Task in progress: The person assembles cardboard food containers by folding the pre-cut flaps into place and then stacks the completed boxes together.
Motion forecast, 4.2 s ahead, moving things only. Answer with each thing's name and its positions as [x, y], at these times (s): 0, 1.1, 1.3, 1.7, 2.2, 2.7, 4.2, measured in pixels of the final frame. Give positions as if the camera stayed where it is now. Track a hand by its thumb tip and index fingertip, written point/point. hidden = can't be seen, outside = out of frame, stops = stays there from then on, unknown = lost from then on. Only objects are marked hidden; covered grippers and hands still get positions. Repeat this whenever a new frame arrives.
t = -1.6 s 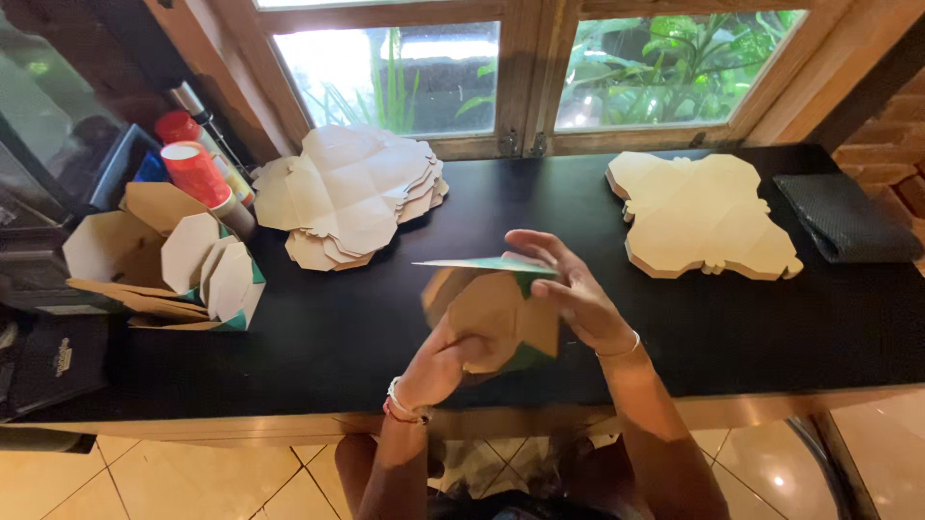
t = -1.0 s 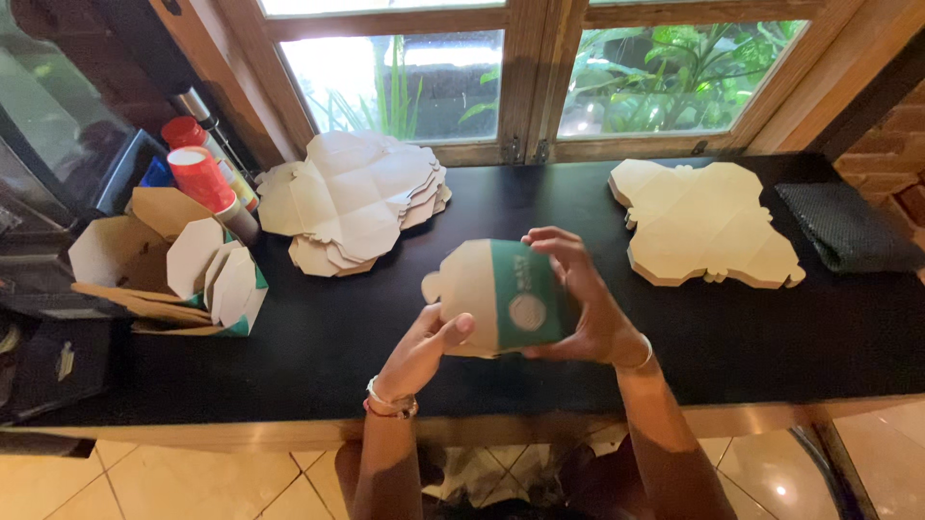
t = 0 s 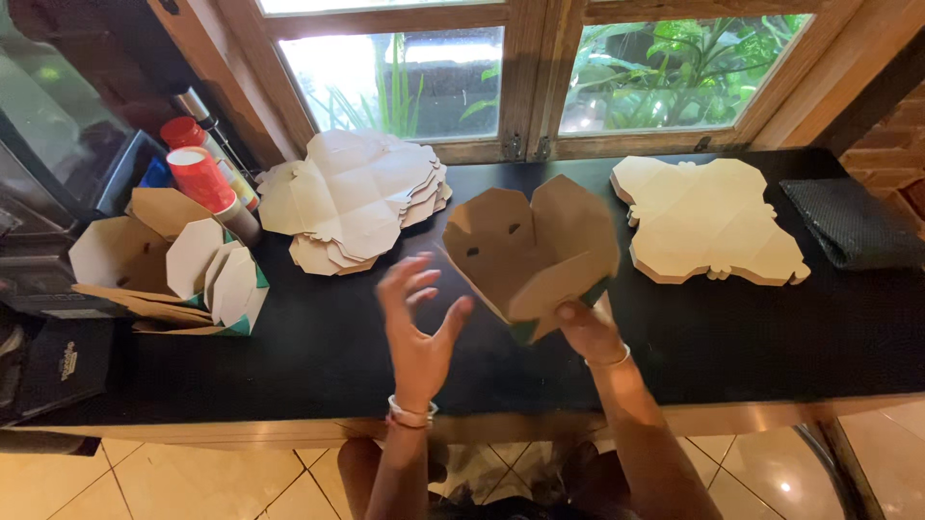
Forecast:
green and kraft cardboard food box: [532, 260] [72, 211] [94, 219] [102, 241] [119, 243] [124, 251] [125, 239]
green and kraft cardboard food box: [345, 188] [345, 188] [345, 188] [345, 188] [345, 188] [345, 188] [420, 189]
left hand: [472, 298]/[401, 262] [135, 249]/outside [155, 257]/outside [132, 253]/outside [141, 174]/[64, 140] [187, 202]/[116, 164] [389, 216]/[376, 225]
right hand: [561, 308]/[562, 256] [492, 337]/[503, 285] [493, 336]/[503, 285] [491, 336]/[499, 289] [490, 335]/[496, 292] [491, 334]/[498, 294] [501, 332]/[513, 282]

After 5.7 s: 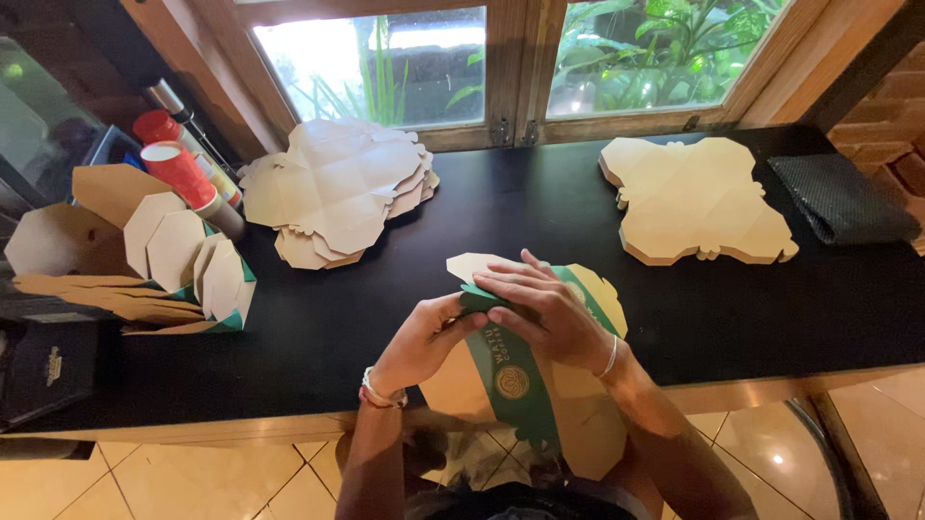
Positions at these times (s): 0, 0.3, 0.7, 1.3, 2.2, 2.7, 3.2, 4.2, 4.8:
green and kraft cardboard food box: [523, 361] [520, 355] [521, 358] [522, 365] [491, 282] [494, 294] [492, 305] [486, 311] [475, 312]
left hand: [479, 318]/[491, 321] [490, 306]/[490, 314] [493, 304]/[486, 292] [484, 297]/[490, 297] [476, 308]/[484, 307] [491, 326]/[496, 335] [481, 348]/[482, 304] [482, 336]/[471, 275] [496, 320]/[466, 271]
right hand: [486, 313]/[474, 282] [494, 302]/[492, 285] [509, 290]/[508, 301] [515, 297]/[520, 298] [517, 324]/[530, 315] [527, 319]/[550, 323] [531, 321]/[555, 275] [528, 310]/[519, 261] [517, 327]/[520, 286]

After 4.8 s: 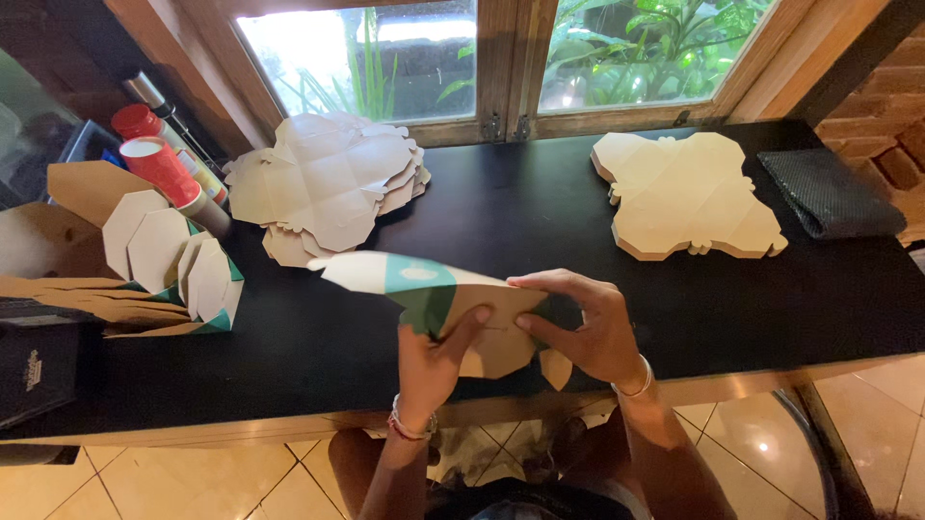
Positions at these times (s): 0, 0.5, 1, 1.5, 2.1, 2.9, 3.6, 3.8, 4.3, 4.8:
green and kraft cardboard food box: [470, 311] [475, 296] [501, 335] [511, 345] [503, 340] [502, 338] [506, 353] [510, 354] [512, 345] [511, 323]
left hand: [490, 317]/[459, 269] [468, 310]/[469, 290] [493, 330]/[495, 340] [498, 316]/[496, 333] [496, 309]/[492, 331] [490, 312]/[482, 303] [497, 314]/[491, 322] [503, 317]/[498, 324] [492, 297]/[496, 306] [446, 281]/[399, 311]
right hand: [511, 325]/[514, 284] [504, 339]/[502, 291] [498, 322]/[490, 280] [503, 317]/[500, 274] [503, 315]/[496, 284] [502, 312]/[507, 310] [525, 308]/[520, 315] [527, 315]/[524, 324] [527, 318]/[526, 308] [531, 278]/[553, 269]

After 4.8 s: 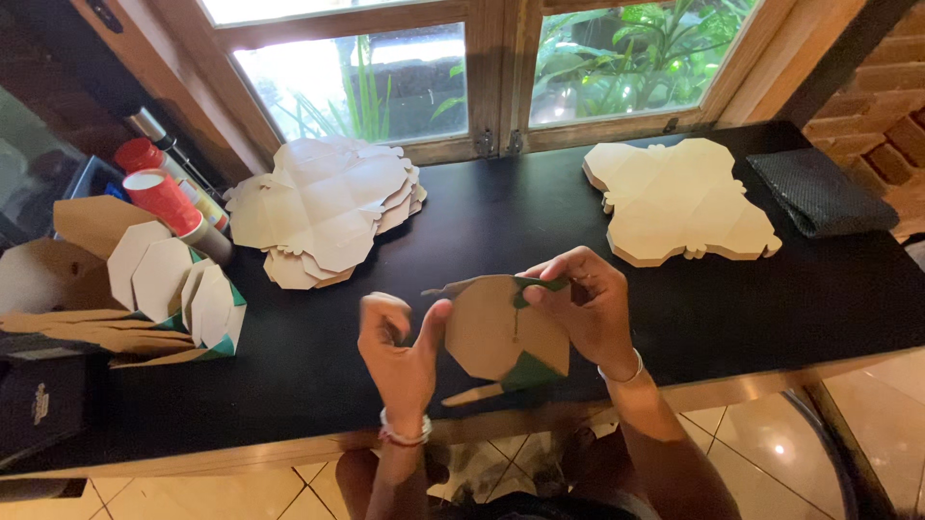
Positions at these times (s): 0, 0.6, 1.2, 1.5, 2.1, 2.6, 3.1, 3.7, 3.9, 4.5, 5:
green and kraft cardboard food box: [506, 335] [500, 389] [501, 408] [498, 402] [484, 269] [465, 208] [466, 253] [478, 254] [480, 247] [473, 260] [468, 267]
left hand: [440, 297]/[395, 329] [458, 364]/[473, 368] [473, 373]/[475, 353] [467, 346]/[469, 342] [472, 270]/[480, 245] [494, 267]/[503, 214] [378, 242]/[463, 253] [460, 288]/[465, 275] [468, 279]/[472, 269] [468, 258]/[472, 260] [469, 265]/[465, 263]
right hand: [524, 290]/[544, 280] [523, 347]/[518, 331] [539, 365]/[526, 371] [531, 354]/[529, 361] [526, 240]/[517, 207] [526, 227]/[518, 200] [499, 320]/[514, 219] [518, 269]/[504, 243] [502, 292]/[488, 236] [474, 260]/[469, 229] [479, 268]/[472, 257]

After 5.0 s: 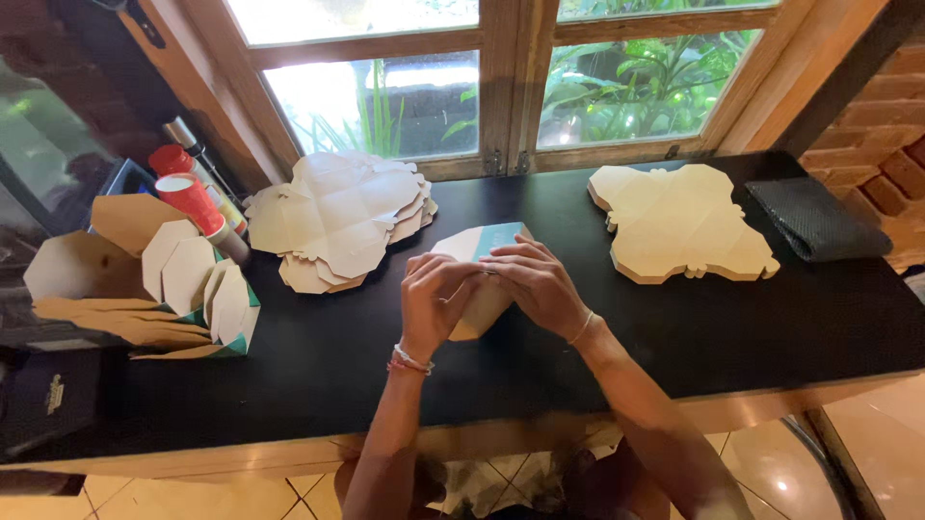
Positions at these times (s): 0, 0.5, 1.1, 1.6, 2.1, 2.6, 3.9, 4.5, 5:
green and kraft cardboard food box: [481, 274] [486, 304] [488, 306] [477, 302] [471, 317] [469, 321] [488, 314] [485, 275] [480, 267]
left hand: [483, 272]/[479, 270] [469, 267]/[468, 265] [481, 268]/[467, 255] [482, 302]/[491, 300] [481, 306]/[474, 294] [471, 306]/[470, 297] [498, 334]/[500, 307] [475, 313]/[458, 298] [511, 340]/[384, 263]
right hand: [491, 276]/[485, 265] [504, 260]/[500, 246] [497, 273]/[501, 240] [513, 265]/[512, 258] [502, 304]/[515, 287] [505, 303]/[494, 299] [516, 320]/[499, 270] [494, 344]/[535, 223] [475, 339]/[562, 257]

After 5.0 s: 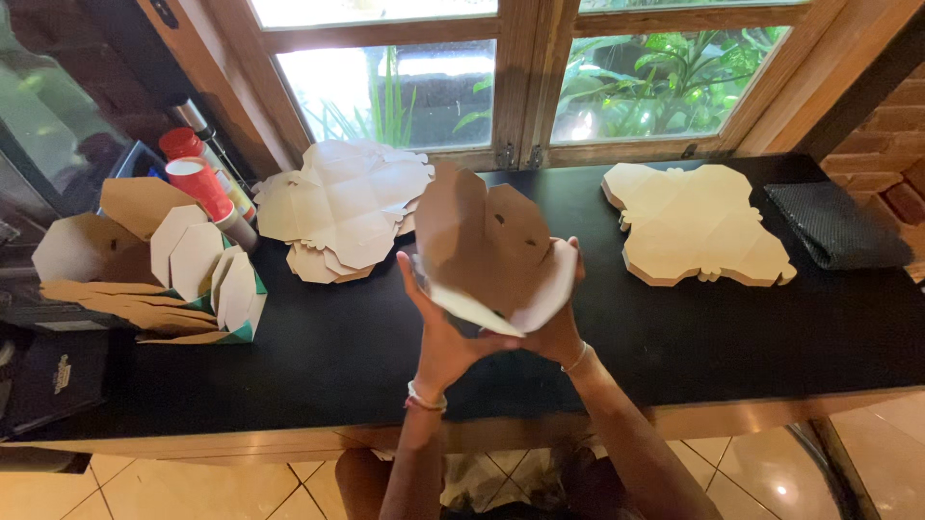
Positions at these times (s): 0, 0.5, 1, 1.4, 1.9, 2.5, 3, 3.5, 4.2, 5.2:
green and kraft cardboard food box: [491, 260] [498, 266] [493, 284] [491, 314] [499, 322] [503, 310] [479, 284] [469, 286] [460, 282] [492, 266]
left hand: [522, 335]/[395, 252] [479, 315]/[459, 270] [494, 305]/[495, 291] [483, 299]/[485, 289] [491, 295]/[484, 291] [479, 284]/[478, 285] [492, 286]/[482, 285] [465, 293]/[465, 288] [482, 290]/[478, 290] [507, 315]/[508, 321]
right hand: [483, 332]/[576, 253] [548, 261]/[551, 221] [485, 297]/[486, 262] [487, 298]/[481, 276] [490, 298]/[488, 295] [509, 281]/[512, 254] [517, 274]/[512, 275] [505, 304]/[509, 296] [502, 295]/[509, 295] [511, 324]/[523, 228]

